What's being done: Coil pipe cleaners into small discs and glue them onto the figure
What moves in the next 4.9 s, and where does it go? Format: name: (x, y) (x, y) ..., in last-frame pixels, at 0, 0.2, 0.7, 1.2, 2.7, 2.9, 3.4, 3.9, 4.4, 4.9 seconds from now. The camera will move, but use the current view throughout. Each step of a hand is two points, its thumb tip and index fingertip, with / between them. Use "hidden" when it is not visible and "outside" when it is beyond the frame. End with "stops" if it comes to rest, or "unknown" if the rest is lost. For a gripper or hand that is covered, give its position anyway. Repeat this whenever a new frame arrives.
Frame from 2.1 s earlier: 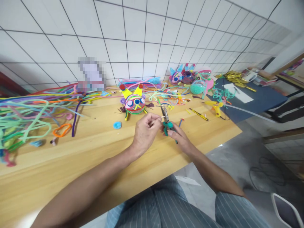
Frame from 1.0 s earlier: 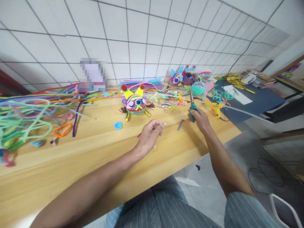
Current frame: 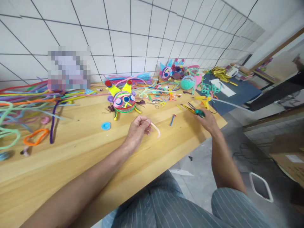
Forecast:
green-handled pliers: (198, 112) (193, 117) (193, 118) (193, 118) (173, 124) (165, 125) (163, 128) (181, 107) (184, 114) (184, 115)
peach pipe cleaner: (155, 127) (158, 126) (161, 125) (162, 126) (161, 125) (158, 123) (158, 125) (158, 125) (151, 132) (160, 129)
left hand: (153, 120)/(149, 122) (153, 120)/(149, 123) (157, 122)/(152, 126) (162, 132)/(162, 124) (160, 126)/(160, 131) (159, 125)/(158, 129) (156, 124)/(157, 130) (159, 126)/(157, 132) (155, 121)/(154, 124) (161, 124)/(158, 129)
right hand: (195, 115)/(196, 111) (190, 119)/(192, 114) (169, 120)/(168, 121) (168, 122)/(165, 125) (180, 130)/(171, 127) (173, 132)/(164, 128) (167, 136)/(162, 130) (179, 114)/(180, 113) (181, 119)/(184, 112) (160, 131)/(160, 136)

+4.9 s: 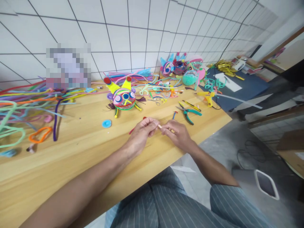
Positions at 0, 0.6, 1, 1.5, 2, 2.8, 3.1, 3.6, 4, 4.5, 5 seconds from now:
peach pipe cleaner: (160, 126) (163, 127) (169, 121) (164, 150) (140, 130) (132, 125) (136, 131) (131, 132) (132, 132) (131, 136) (131, 135)
left hand: (160, 122)/(158, 126) (163, 124)/(156, 129) (162, 121)/(157, 125) (157, 157)/(157, 159) (132, 138)/(135, 138) (130, 132)/(131, 132) (134, 137)/(134, 138) (130, 134)/(130, 138) (129, 135)/(130, 138) stops
right hand: (160, 128)/(160, 133) (165, 128)/(168, 133) (174, 124)/(168, 120) (161, 149)/(163, 151) (151, 123)/(148, 124) (147, 123)/(147, 124) (138, 130)/(135, 127) (134, 127)/(134, 131) (135, 130)/(134, 132) stops

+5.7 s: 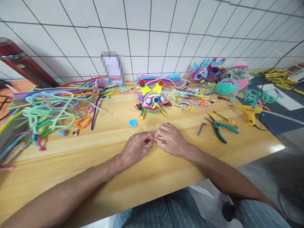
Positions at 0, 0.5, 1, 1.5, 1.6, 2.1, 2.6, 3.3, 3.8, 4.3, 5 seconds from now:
peach pipe cleaner: (154, 140) (157, 138) (157, 137) (160, 142) (158, 143) (161, 145) (158, 143) (158, 143) (155, 143) stops
left hand: (149, 142)/(151, 144) (154, 133)/(151, 135) (154, 137)/(152, 140) (154, 135)/(151, 139) (154, 134)/(151, 138) (155, 138)/(154, 140) (155, 136)/(151, 140) (156, 136)/(152, 138) (155, 134)/(153, 135) (155, 131)/(151, 137) (153, 131)/(151, 136)
right hand: (157, 137)/(157, 140) (157, 133)/(159, 137) (159, 136)/(160, 139) (158, 138)/(160, 140) (156, 137)/(159, 139) (158, 139)/(160, 140) (156, 138)/(158, 140) (153, 138)/(158, 140) (155, 139)/(159, 139) (151, 137)/(156, 138) (151, 136)/(155, 137)

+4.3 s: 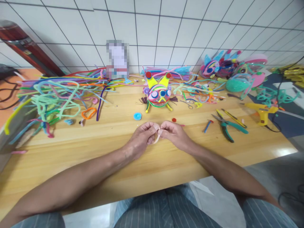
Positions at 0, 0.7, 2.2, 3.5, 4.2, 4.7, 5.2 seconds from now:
peach pipe cleaner: (159, 134) (159, 136) (160, 134) (163, 133) (163, 133) (159, 127) (159, 131)

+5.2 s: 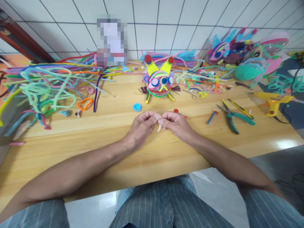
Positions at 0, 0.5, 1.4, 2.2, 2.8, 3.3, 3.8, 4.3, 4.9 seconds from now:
left hand: (162, 114)/(158, 120) (161, 116)/(157, 119) (162, 114)/(158, 120) (160, 113)/(158, 119) (163, 117)/(158, 122) (165, 120)/(158, 122) (164, 120)/(160, 120) (163, 116)/(158, 120) (164, 117)/(158, 120)

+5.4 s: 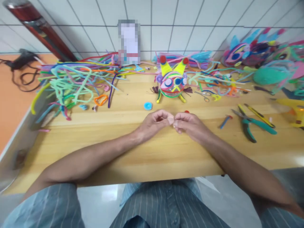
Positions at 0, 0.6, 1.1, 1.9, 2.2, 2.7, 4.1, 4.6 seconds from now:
peach pipe cleaner: (173, 122) (173, 125) (192, 108) (189, 107) (187, 109) (185, 109) (169, 118) (170, 117)
left hand: (176, 120)/(171, 121) (173, 126)/(170, 129) (185, 148)/(182, 116) (140, 114)/(151, 105) (122, 101)/(147, 111) (129, 105)/(132, 102) (168, 118)/(167, 118) (169, 120)/(173, 122)
right hand: (171, 123)/(173, 126) (171, 124)/(175, 127) (196, 108)/(193, 118) (195, 106)/(190, 117) (192, 108)/(188, 118) (188, 108)/(186, 118) (174, 120)/(174, 116) unknown

